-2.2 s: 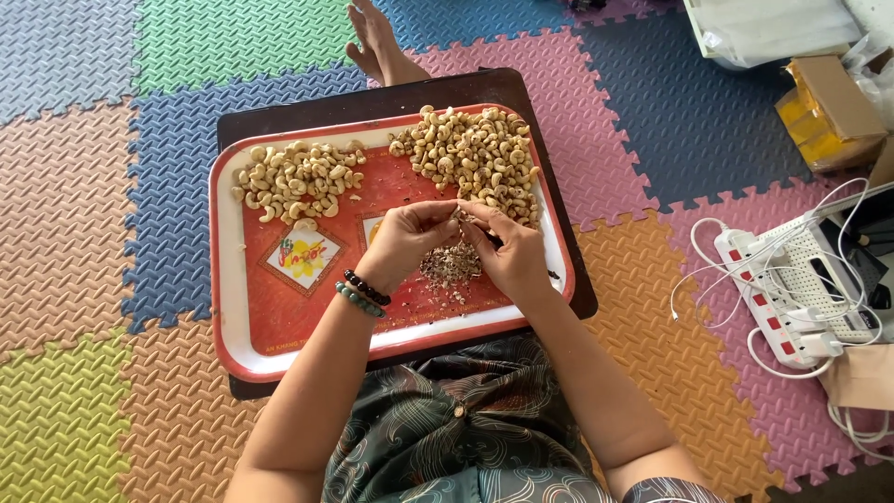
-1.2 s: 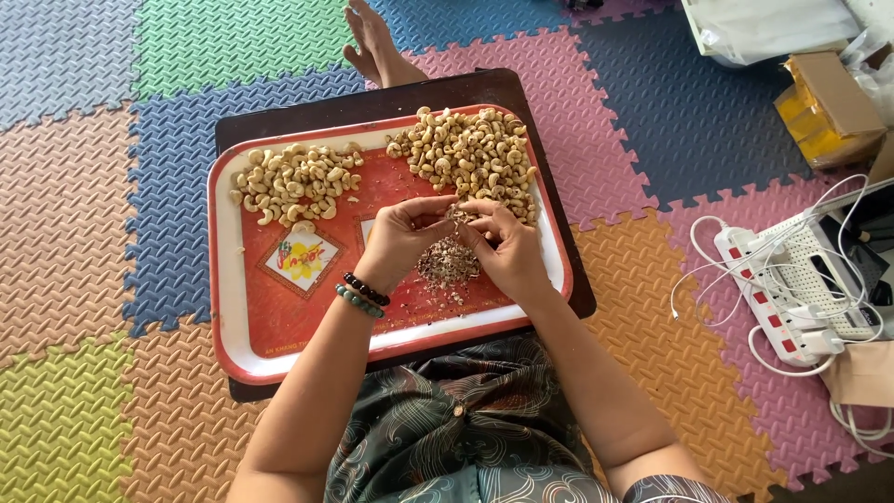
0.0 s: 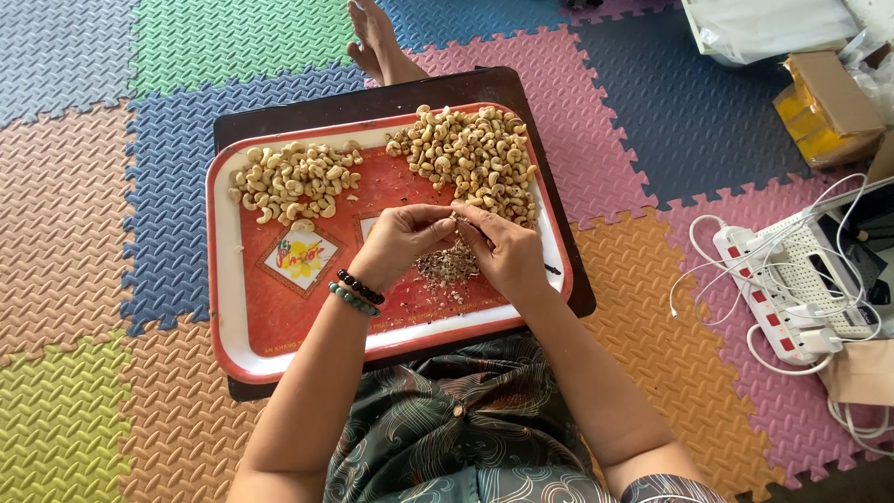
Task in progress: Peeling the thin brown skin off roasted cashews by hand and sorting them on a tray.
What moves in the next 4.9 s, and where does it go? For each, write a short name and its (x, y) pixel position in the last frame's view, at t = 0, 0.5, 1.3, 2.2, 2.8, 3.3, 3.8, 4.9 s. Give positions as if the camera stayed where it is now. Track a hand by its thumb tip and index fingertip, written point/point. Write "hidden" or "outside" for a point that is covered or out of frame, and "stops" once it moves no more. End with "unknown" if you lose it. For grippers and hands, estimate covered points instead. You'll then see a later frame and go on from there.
cashew nut: (457, 214) (472, 197) (455, 209) (454, 210) (450, 212) (451, 217) (450, 214) (449, 209)
left hand: (449, 222)/(452, 210) (445, 219)/(451, 204) (437, 206)/(443, 201) stops
right hand: (457, 226)/(452, 207) (477, 212)/(475, 193) (456, 227)/(458, 209) (461, 219)/(456, 212) (454, 225)/(452, 209) stops

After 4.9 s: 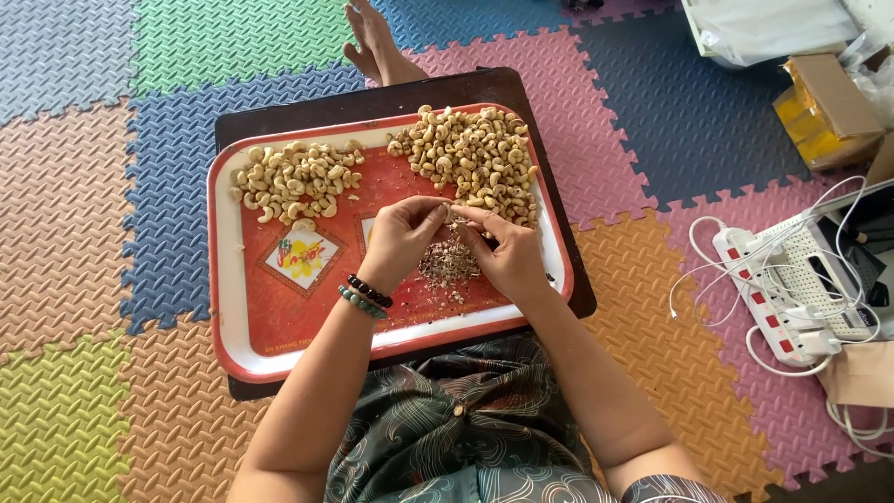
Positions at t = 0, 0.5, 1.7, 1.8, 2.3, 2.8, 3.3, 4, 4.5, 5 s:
left hand: (439, 208)/(444, 204) (440, 208)/(444, 206) (443, 209)/(447, 199) (442, 211)/(449, 202) (445, 215)/(442, 191) (456, 219)/(447, 194) (457, 223)/(447, 194) (457, 222)/(447, 192) (452, 222)/(439, 183) (456, 226)/(439, 183)

